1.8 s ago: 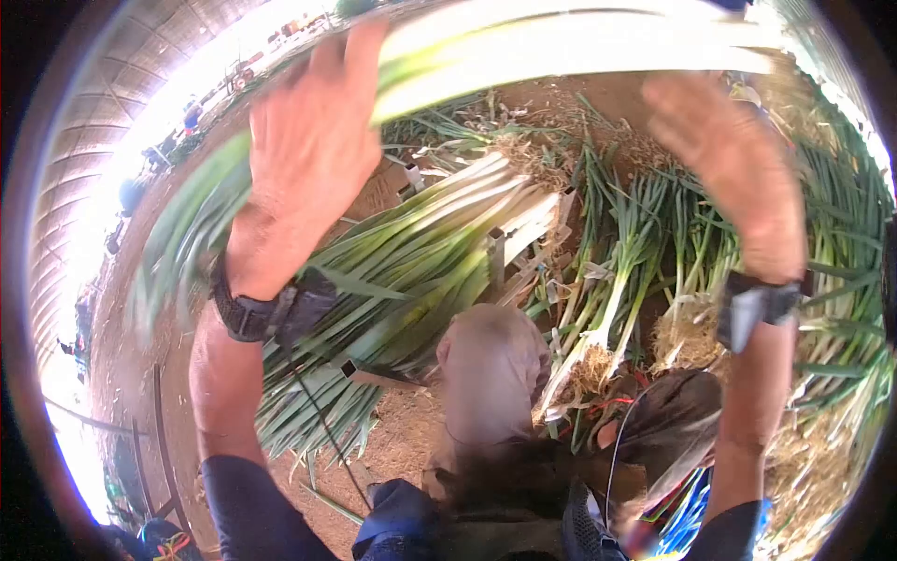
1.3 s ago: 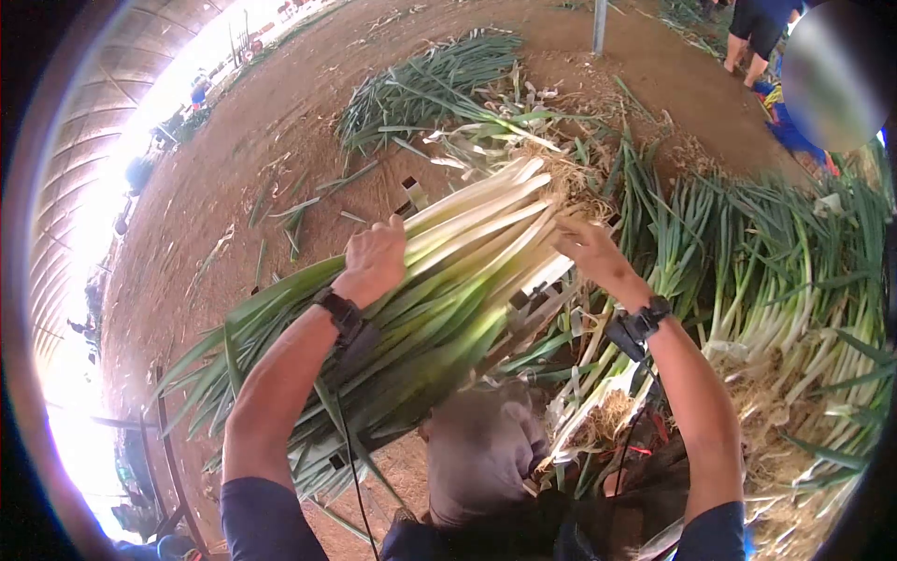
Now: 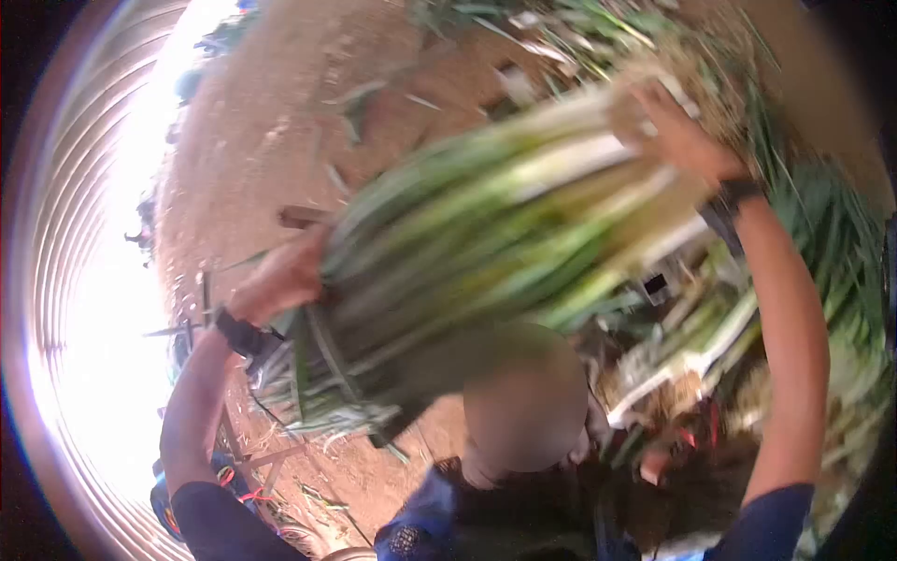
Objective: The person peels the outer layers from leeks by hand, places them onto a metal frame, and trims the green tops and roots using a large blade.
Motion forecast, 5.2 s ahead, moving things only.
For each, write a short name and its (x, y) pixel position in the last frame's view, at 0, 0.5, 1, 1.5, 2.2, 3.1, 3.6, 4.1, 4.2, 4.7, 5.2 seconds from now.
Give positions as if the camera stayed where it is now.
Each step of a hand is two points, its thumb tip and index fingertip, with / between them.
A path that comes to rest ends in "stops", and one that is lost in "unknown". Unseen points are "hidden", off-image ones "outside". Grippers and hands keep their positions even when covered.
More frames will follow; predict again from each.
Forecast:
bunch of leeks: (455, 165) (504, 133) (504, 133) (504, 133) (504, 133) hidden hidden hidden hidden hidden hidden
bunch of leeks: (736, 330) (736, 330) (736, 330) (699, 336) hidden outside hidden hidden hidden hidden outside
left hand: (324, 288)/(336, 226) (327, 291)/(330, 242) (320, 428)/(303, 392) (558, 533)/(583, 515) (623, 542)/(652, 529) outside unknown
right hand: (617, 140)/(614, 89) (774, 209)/(769, 206) (726, 348)/(721, 347) (636, 376)/(647, 380) outside/(775, 524) outside unknown

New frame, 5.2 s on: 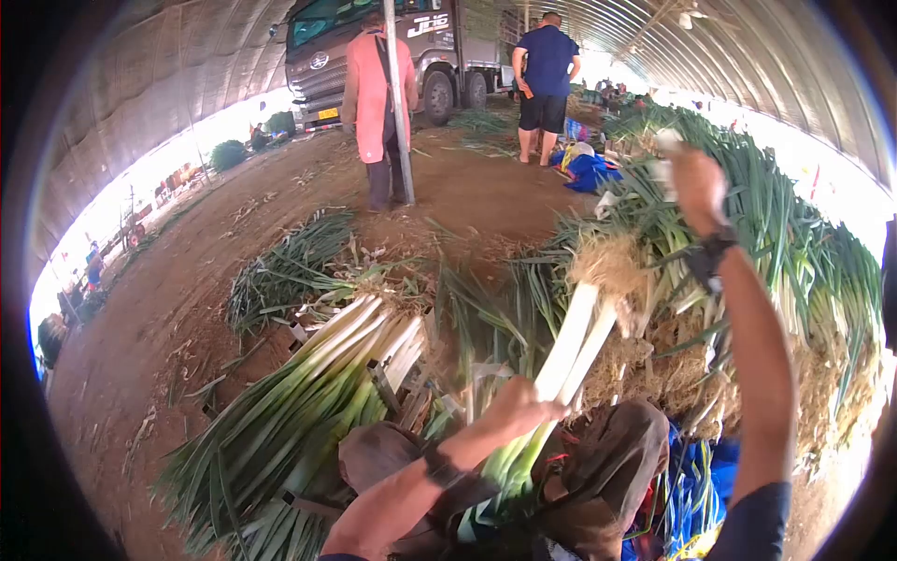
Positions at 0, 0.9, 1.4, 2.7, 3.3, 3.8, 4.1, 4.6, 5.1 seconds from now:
bunch of leeks: (549, 386) (497, 363) (511, 350) (520, 377) (551, 379) (320, 361) (249, 365) (98, 239) (317, 374)
left hand: (560, 398)/(551, 393) (520, 377)/(520, 370) (522, 384)/(518, 357) (515, 386)/(535, 357) (576, 402)/(554, 340) (360, 403)/(343, 313) (278, 395)/(243, 305) (131, 246)/(109, 202) (344, 390)/(317, 370)
right hand: (667, 157)/(669, 160) (621, 217)/(616, 196) (499, 317)/(487, 310) (563, 259)/(526, 247) (505, 257)/(500, 242) (533, 296)/(513, 261) (506, 331)/(486, 301) (475, 305)/(476, 300) (436, 366)/(437, 363)

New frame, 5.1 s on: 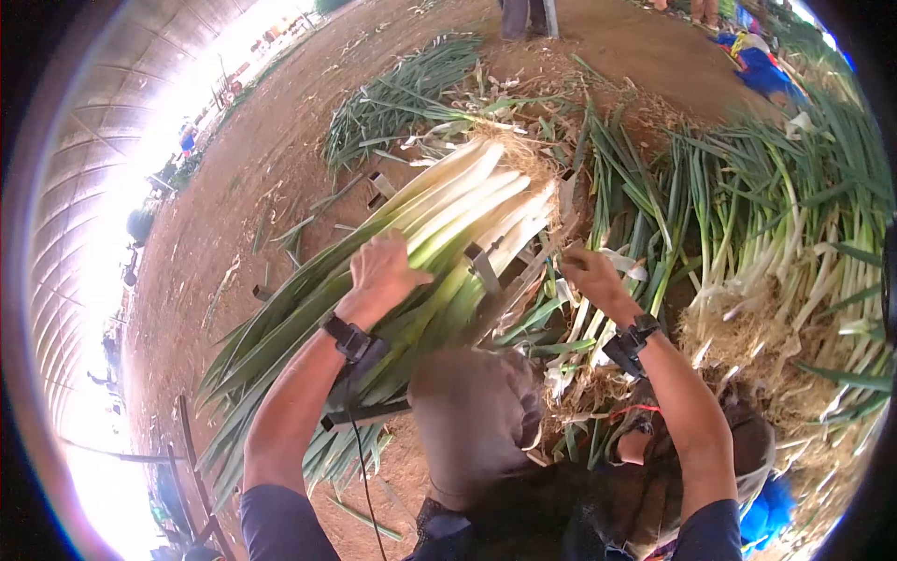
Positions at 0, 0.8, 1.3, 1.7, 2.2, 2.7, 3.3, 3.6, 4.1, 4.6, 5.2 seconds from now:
bunch of leeks: (399, 245) (399, 238) (419, 228) (419, 228) (419, 228) hidden hidden hidden hidden hidden hidden
bunch of leeks: (596, 316) (596, 316) (596, 316) (609, 290) (655, 262) (643, 341) (646, 472) (656, 462) (672, 452) (611, 328) (677, 418)
left hand: (427, 280)/(395, 248) (405, 312)/(415, 255) (403, 309)/(416, 254) (403, 310)/(414, 255) (408, 306)/(413, 250) (354, 366)/(363, 309) (610, 453)/(637, 429) (647, 409)/(657, 407) (643, 377)/(658, 366) (601, 323)/(602, 309) (640, 361)/(648, 346)
right hand: (563, 266)/(565, 258) (471, 212)/(493, 178) (585, 321)/(606, 318) (585, 322)/(600, 325) (654, 269)/(648, 280) (622, 349)/(620, 346) (628, 479)/(641, 444) (677, 531)/(681, 487) (734, 510)/(713, 477) outside/(770, 560) (794, 411)/(812, 395)

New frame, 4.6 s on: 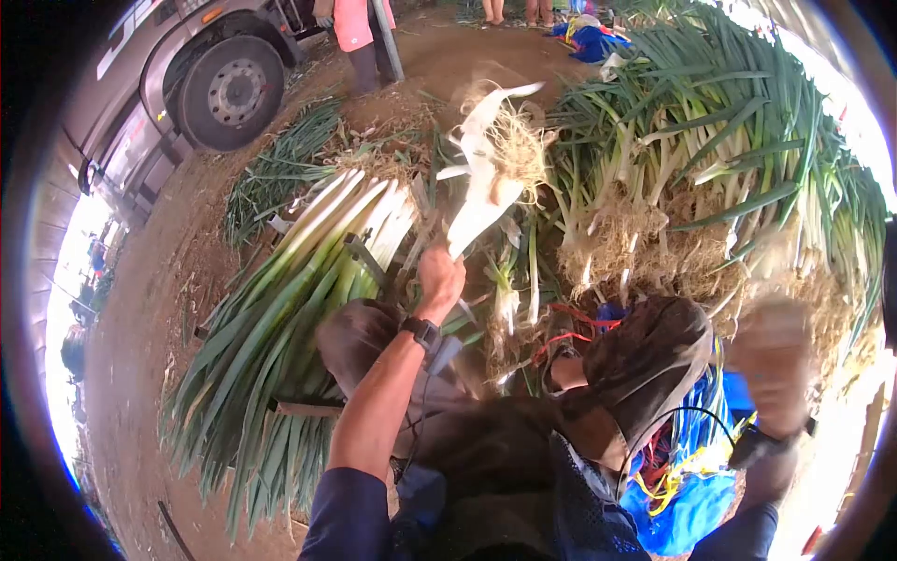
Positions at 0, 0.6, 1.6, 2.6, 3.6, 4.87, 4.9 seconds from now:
bunch of leeks: (455, 241) (514, 251) (526, 220) (555, 233) (282, 110) (306, 255) (308, 259)
left hand: (457, 252)/(454, 242) (499, 265)/(497, 249) (470, 173)/(477, 159) (534, 310)/(517, 308) (475, 56)/outside (312, 265)/(305, 243) (313, 266)/(306, 244)
right hand: (722, 359)/(718, 315) (612, 200)/(610, 176) (593, 109)/(568, 121) (507, 104)/(502, 111) (564, 62)/(506, 21) (349, 207)/(342, 190) (349, 210)/(342, 194)

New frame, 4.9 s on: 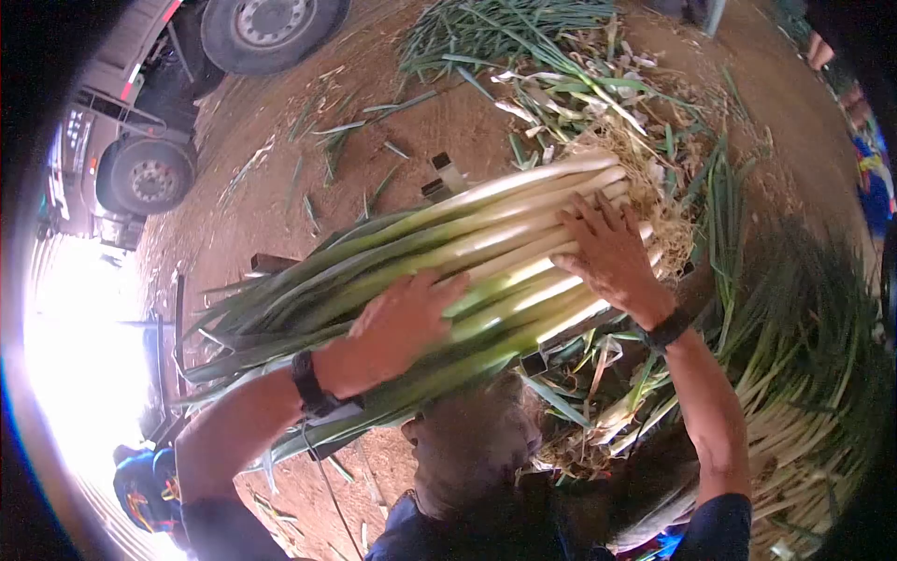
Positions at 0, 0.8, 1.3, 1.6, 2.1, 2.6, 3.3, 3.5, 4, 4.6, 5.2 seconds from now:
bunch of leeks: (451, 278) (418, 300) (418, 300) hidden hidden hidden hidden hidden hidden hidden hidden
metal clamp bar: (433, 189) (433, 189) (433, 189) (433, 189) (433, 189) (432, 202) (349, 79) (323, 95) (468, 295) (472, 285) (494, 310)
left hand: (445, 338)/(457, 280) (391, 370)/(380, 267) (390, 376)/(378, 275) (309, 409)/(316, 341) (312, 394)/(319, 316) (442, 191)/(450, 189) (379, 80)/(368, 62) (439, 159)/(467, 67) (542, 441)/(547, 428) (541, 427)/(538, 412) (538, 427)/(537, 409)
right hand: (557, 263)/(567, 215) (531, 253)/(544, 183) (523, 243)/(528, 189) (530, 237)/(522, 190) (517, 246)/(523, 193) (517, 244)/(523, 194) (520, 239)/(520, 193) (524, 215)/(526, 169) (520, 233)/(519, 185) (519, 319)/(494, 265) (657, 397)/(662, 407)

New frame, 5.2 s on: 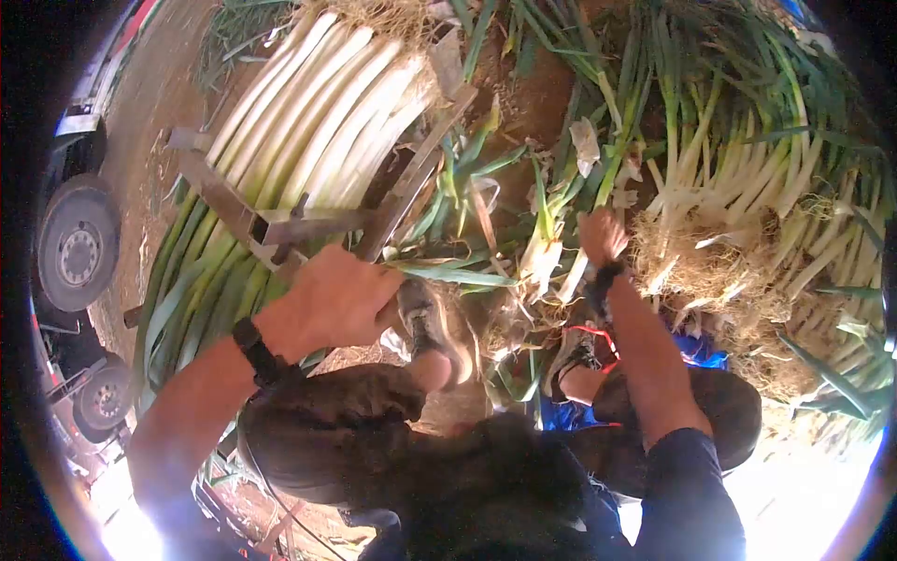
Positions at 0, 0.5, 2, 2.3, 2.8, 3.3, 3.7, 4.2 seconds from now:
handful of leek peels and leaf scraps: (526, 252) (510, 226) (493, 254) (491, 205) (482, 181) (480, 211) (511, 226) outside
left hand: (388, 312)/(373, 292) (390, 309)/(371, 292) (385, 304)/(385, 279) (393, 296)/(380, 284) (382, 296)/(374, 286) (382, 302)/(384, 277) (381, 295)/(376, 284) (383, 286)/(376, 276)
right hand: (574, 210)/(592, 218) (516, 192)/(528, 201) (497, 314)/(503, 267) (486, 362)/(479, 350) (454, 174)/(438, 168) (489, 197)/(469, 172) (562, 221)/(561, 214) outside

